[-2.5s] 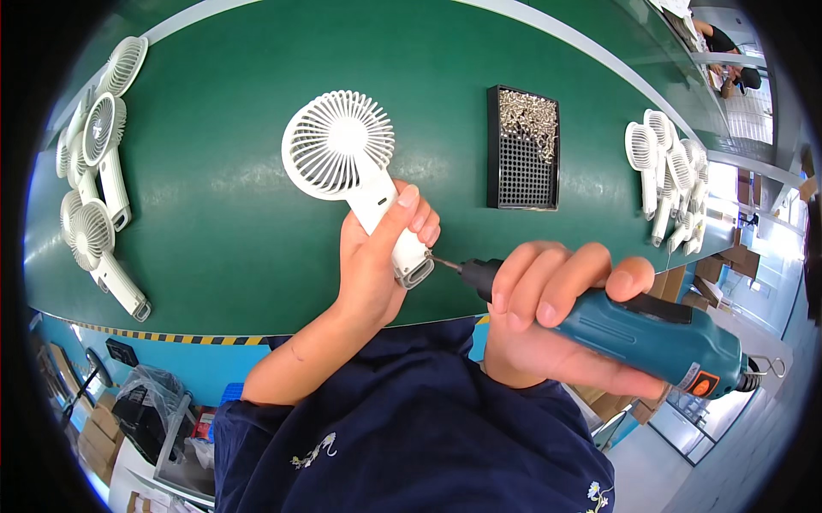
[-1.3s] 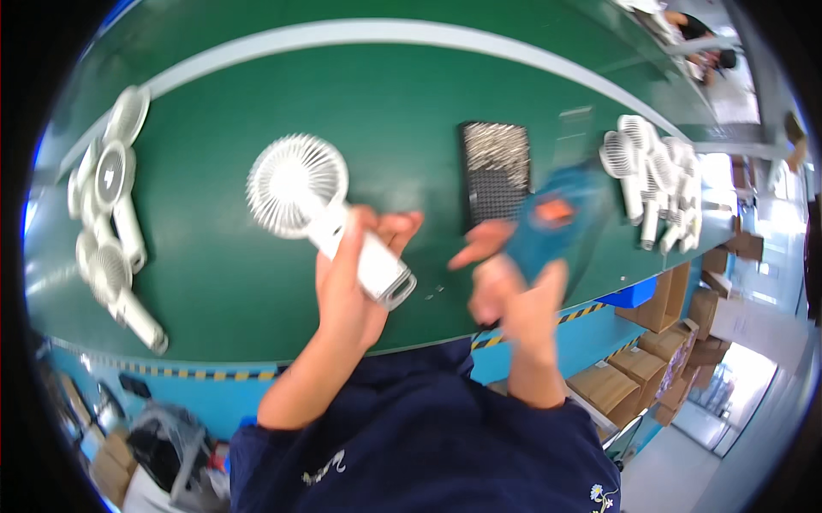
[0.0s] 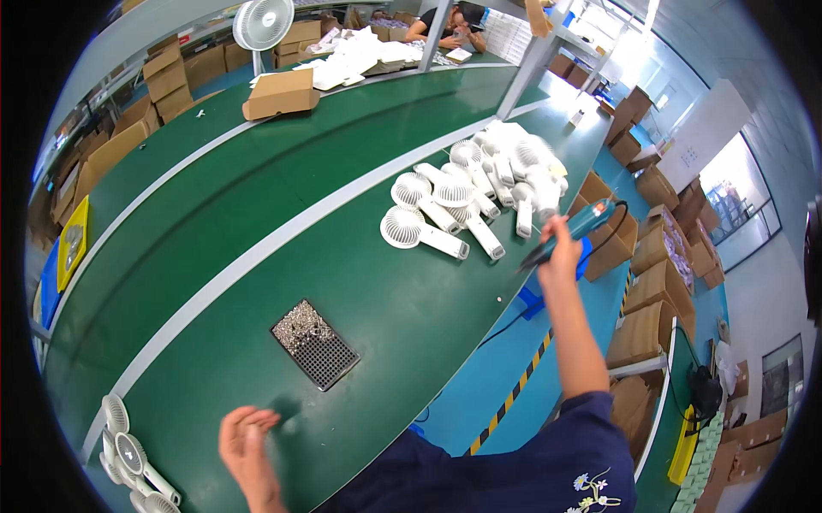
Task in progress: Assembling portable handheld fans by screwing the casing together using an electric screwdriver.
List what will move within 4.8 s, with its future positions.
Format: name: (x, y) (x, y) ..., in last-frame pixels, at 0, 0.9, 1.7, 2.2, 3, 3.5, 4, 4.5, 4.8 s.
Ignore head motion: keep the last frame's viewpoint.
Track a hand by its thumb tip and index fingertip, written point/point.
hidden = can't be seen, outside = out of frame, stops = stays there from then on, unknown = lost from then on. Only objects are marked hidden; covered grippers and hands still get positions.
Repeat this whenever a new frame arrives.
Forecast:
teal electric screwdriver: (572, 231) (550, 193) (395, 384) (359, 389) (337, 453) (324, 472) (344, 463) (353, 425) (370, 409)
white handheld fan: (141, 464) (132, 456) (234, 451) (256, 458) (241, 451) (244, 452) (242, 451) (245, 450) (257, 455)
left hand: (252, 424)/(252, 408) (151, 467)/(128, 458) (295, 457)/(278, 447) (328, 458)/(307, 453) (270, 443)/(286, 445) (276, 444)/(289, 446) (270, 443)/(288, 449) (282, 441)/(289, 441) (324, 457)/(307, 453)
right hand: (554, 217)/(558, 218) (555, 172)/(531, 180) (461, 366)/(367, 360) (402, 363)/(334, 363) (396, 485)/(307, 442) outside/(301, 462) (396, 506)/(319, 451) (415, 444)/(323, 413) (426, 401)/(339, 387)

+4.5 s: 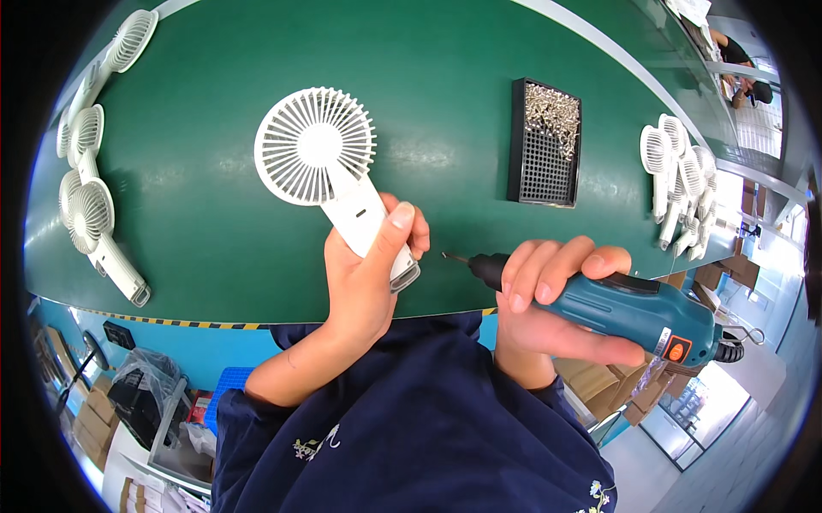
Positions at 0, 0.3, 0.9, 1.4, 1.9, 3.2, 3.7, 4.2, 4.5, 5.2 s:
teal electric screwdriver: (604, 305) (637, 309) (635, 283) (623, 345) (601, 344) (469, 232) (497, 245) (681, 263) (682, 259) (682, 246)
white handheld fan: (338, 182) (352, 205) (387, 240) (369, 171) (361, 173) (328, 172) (399, 164) (715, 216) hidden hidden
white handheld fan: (99, 239) (99, 239) (99, 239) (99, 239) (99, 239) (99, 239) (99, 239) (99, 239) (99, 239) (127, 222)
left hand: (408, 210)/(408, 214) (442, 273)/(423, 250) (454, 300)/(446, 287) (395, 200)/(423, 210) (387, 195)/(420, 207) (344, 169)/(379, 190) (409, 172)/(443, 194) (383, 214)/(396, 185) (172, 147)/(175, 137) (144, 229)/(116, 253)
right hand: (640, 377)/(602, 266) (696, 359)/(672, 277) (708, 313)/(667, 246) (673, 426)/(667, 326) (650, 433)/(616, 319) (415, 262)/(414, 255) (456, 259)/(452, 252) (696, 243)/(689, 244) (684, 227)/(678, 222) (688, 221)/(678, 206)

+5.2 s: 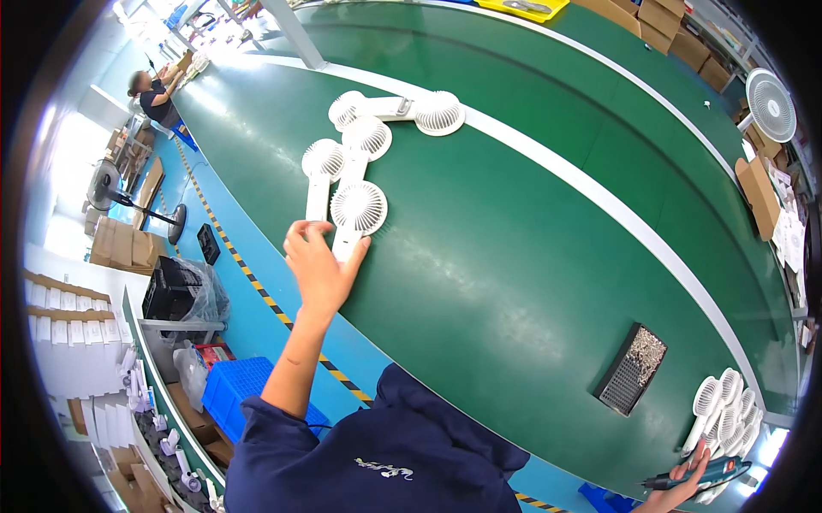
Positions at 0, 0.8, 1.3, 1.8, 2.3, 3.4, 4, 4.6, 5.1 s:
teal electric screwdriver: (694, 476) (682, 470) (709, 408) (700, 436) (684, 431) (681, 445) (679, 433) (680, 441) (687, 443)
white handheld fan: (353, 224) (469, 238) (584, 326) (584, 326) (584, 326) (579, 321) (581, 319) stops
white handheld fan: (361, 151) (456, 206) (561, 272) (561, 311) (548, 312) (539, 310) stops
left hand: (357, 240)/(322, 228) (464, 259)/(445, 221) (531, 360)/(560, 318) (570, 390)/(590, 366) (574, 391)/(584, 382) (586, 386)/(594, 382) stops
right hand: (707, 455)/(706, 443) (674, 507)/(705, 435) (700, 466)/(719, 378) (718, 486)/(732, 417) (710, 481)/(717, 404) (668, 510)/(692, 407) (652, 506)/(677, 398) (677, 507)/(691, 410) (692, 505)/(712, 414)

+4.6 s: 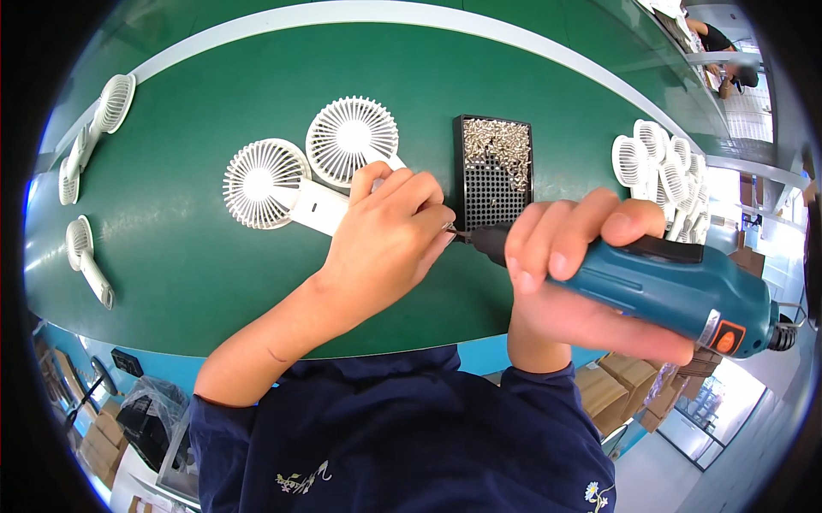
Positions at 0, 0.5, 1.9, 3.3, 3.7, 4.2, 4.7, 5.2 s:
teal electric screwdriver: (629, 278) (642, 265) (587, 327) (640, 286) (603, 320) (559, 297) (559, 242) (565, 256)
left hand: (440, 234)/(441, 226) (445, 236)/(445, 225) (428, 248)/(430, 241) (444, 268)/(446, 247) (403, 252)/(401, 241) (384, 240)/(385, 214) (384, 232)/(382, 212) (388, 233)/(384, 218)
right hand: (677, 374)/(622, 227) (698, 348)/(667, 215) (558, 367)/(526, 255) (712, 353)/(693, 247) (649, 411)/(571, 254) (571, 392)/(496, 200) (600, 397)/(454, 167) (637, 378)/(520, 193)

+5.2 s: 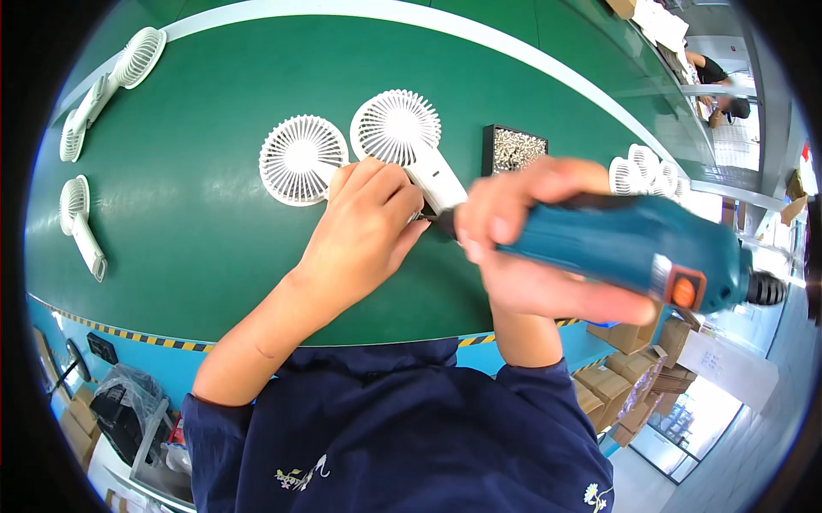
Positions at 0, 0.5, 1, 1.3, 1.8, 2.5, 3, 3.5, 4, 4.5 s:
teal electric screwdriver: (604, 244) (654, 217) (656, 226) (659, 253) (626, 273) (583, 293) (620, 299) (480, 202) (456, 221) (582, 225)
white handheld fan: (333, 176) (342, 179) (341, 180) (343, 176) (341, 176) (341, 173) (340, 172) (320, 214) (313, 234) (469, 179)
left hand: (417, 224)/(420, 209) (424, 217)/(423, 212) (429, 219)/(433, 207) (465, 235)/(471, 216) (435, 256)/(433, 244) (413, 238)/(414, 227) (406, 243)/(422, 210) (385, 249)/(396, 202) (360, 277)/(354, 225) (406, 252)/(447, 153)
right hand: (651, 346)/(583, 191) (684, 282)/(653, 173) (691, 293)/(668, 184) (709, 319)/(689, 201) (684, 345)/(635, 233) (578, 407)/(538, 229) (673, 385)/(647, 251) (430, 231)/(438, 227) (413, 263)/(418, 266) (556, 224)/(545, 226)

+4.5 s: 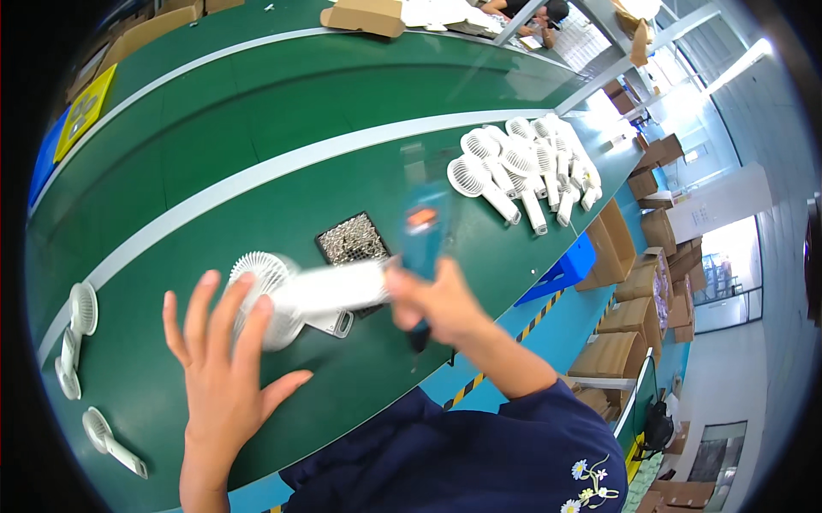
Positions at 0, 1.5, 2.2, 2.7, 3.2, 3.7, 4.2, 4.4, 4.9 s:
teal electric screwdriver: (421, 256) (357, 300) (510, 217) (565, 187) (449, 224) (414, 254) (433, 235) (457, 255) (415, 303)
white handheld fan: (280, 292) (267, 344) hidden hidden hidden hidden hidden hidden hidden
white handheld fan: (108, 440) (108, 440) (108, 440) (114, 450) (152, 342) (158, 341) (170, 357) (226, 345) (265, 342)
white handheld fan: (68, 366) (68, 366) (68, 366) (68, 366) (68, 366) (73, 361) (129, 354) (177, 358) (203, 362)
left hand: (296, 370)/(260, 306) (314, 369)/(305, 326) (173, 351)/(154, 330) (135, 436)/(109, 432) (154, 348)/(129, 330) (100, 382)/(93, 363) (180, 391)/(153, 346) (247, 385)/(207, 346) (333, 388)/(316, 369)
right hand: (394, 276)/(396, 278) (343, 346)/(357, 341) (592, 181)/(588, 173) (557, 166)/(545, 169) (444, 208)/(428, 208) (395, 246)/(386, 245) (427, 221)/(404, 216) (529, 237)/(444, 203) (514, 281)/(390, 254)

